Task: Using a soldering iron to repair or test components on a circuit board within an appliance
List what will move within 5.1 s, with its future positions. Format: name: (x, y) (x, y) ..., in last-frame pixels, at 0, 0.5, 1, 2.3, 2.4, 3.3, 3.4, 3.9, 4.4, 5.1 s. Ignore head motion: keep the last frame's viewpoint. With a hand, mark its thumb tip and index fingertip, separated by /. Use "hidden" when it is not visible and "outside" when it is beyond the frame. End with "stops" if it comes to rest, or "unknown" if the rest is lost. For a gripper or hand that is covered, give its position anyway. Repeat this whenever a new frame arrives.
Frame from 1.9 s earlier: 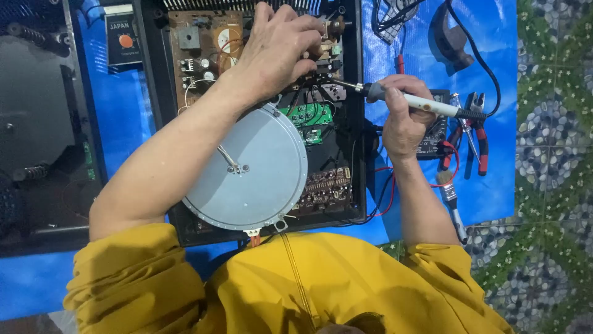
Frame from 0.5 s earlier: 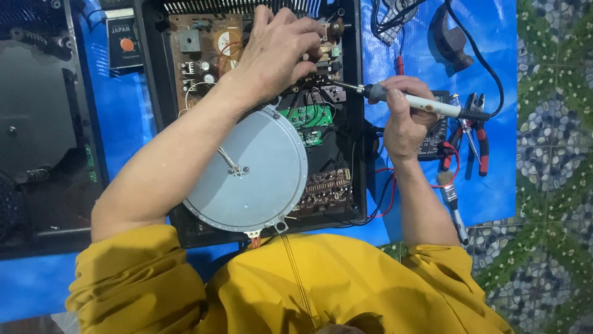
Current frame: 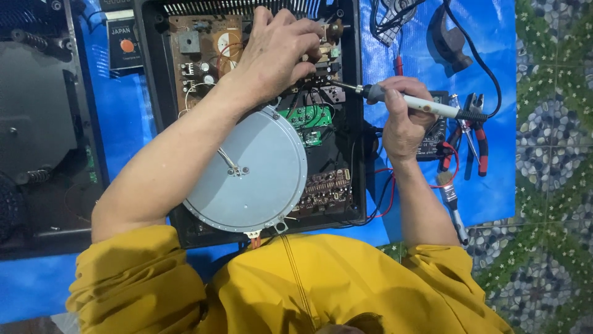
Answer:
white and gray soldering iron: (410, 101) (416, 100) (415, 100) (411, 100) (414, 100) (410, 104) (410, 105) (411, 104) (404, 103) (425, 89)
right hand: (390, 89)/(385, 92) (398, 86)/(393, 89) (398, 86)/(392, 90) (394, 87)/(388, 88) (396, 86)/(391, 89) (392, 91)/(386, 93) (391, 92)/(385, 93) (392, 91)/(387, 94) (387, 90)/(381, 93) (420, 80)/(412, 76)

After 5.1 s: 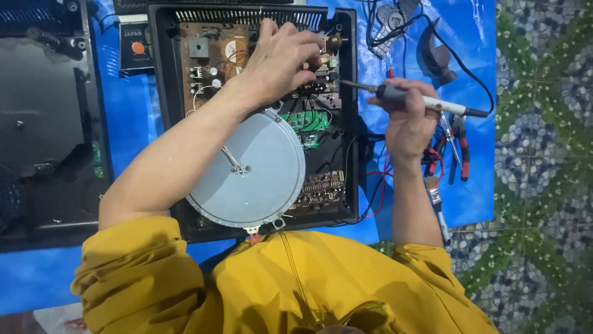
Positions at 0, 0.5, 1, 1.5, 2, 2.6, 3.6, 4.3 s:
white and gray soldering iron: (415, 99) (415, 53) (416, 58) (411, 58) (406, 65) (406, 65) (408, 65) (413, 65)
right hand: (411, 92)/(404, 87) (391, 47)/(395, 47) (392, 53)/(391, 56) (387, 53)/(385, 54) (379, 57)/(376, 62) (381, 58)/(379, 62) (382, 58)/(380, 62) (389, 59)/(385, 62)

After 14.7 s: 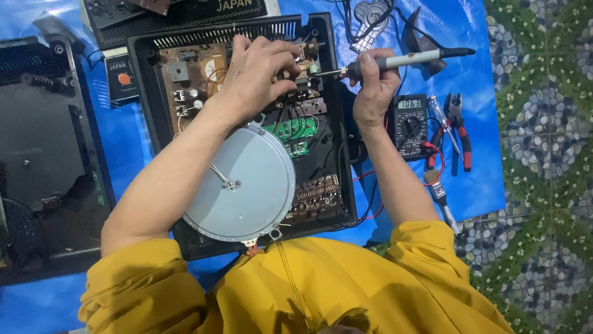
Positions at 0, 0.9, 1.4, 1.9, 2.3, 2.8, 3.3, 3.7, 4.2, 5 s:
white and gray soldering iron: (392, 62) (390, 62) (383, 65) (377, 69) (370, 79) (367, 82) (365, 83) (362, 85) stops
right hand: (366, 59)/(362, 61) (364, 55)/(363, 55) (354, 56)/(353, 55) (347, 60)/(348, 59) (342, 68)/(338, 64) (340, 69)/(337, 64) (339, 70)/(337, 65) stops

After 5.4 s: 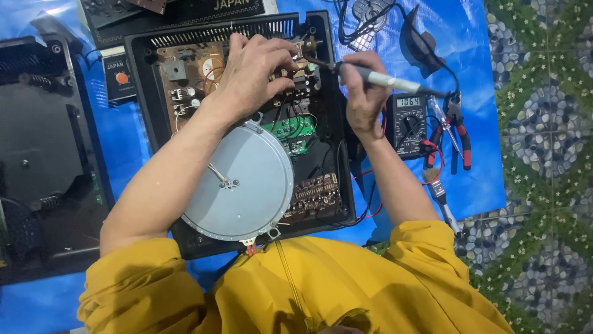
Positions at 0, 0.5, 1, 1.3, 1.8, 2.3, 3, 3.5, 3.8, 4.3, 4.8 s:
white and gray soldering iron: (375, 78) (389, 64) (388, 63) (391, 63) stops
right hand: (347, 66)/(345, 64) (366, 59)/(361, 62) (365, 57)/(361, 61) (368, 56)/(362, 61) (366, 56)/(362, 62) (370, 56)/(362, 61) (366, 57)/(362, 62) (367, 56)/(361, 64) (365, 57)/(359, 65) (365, 56)/(360, 63) (372, 53)/(364, 58)

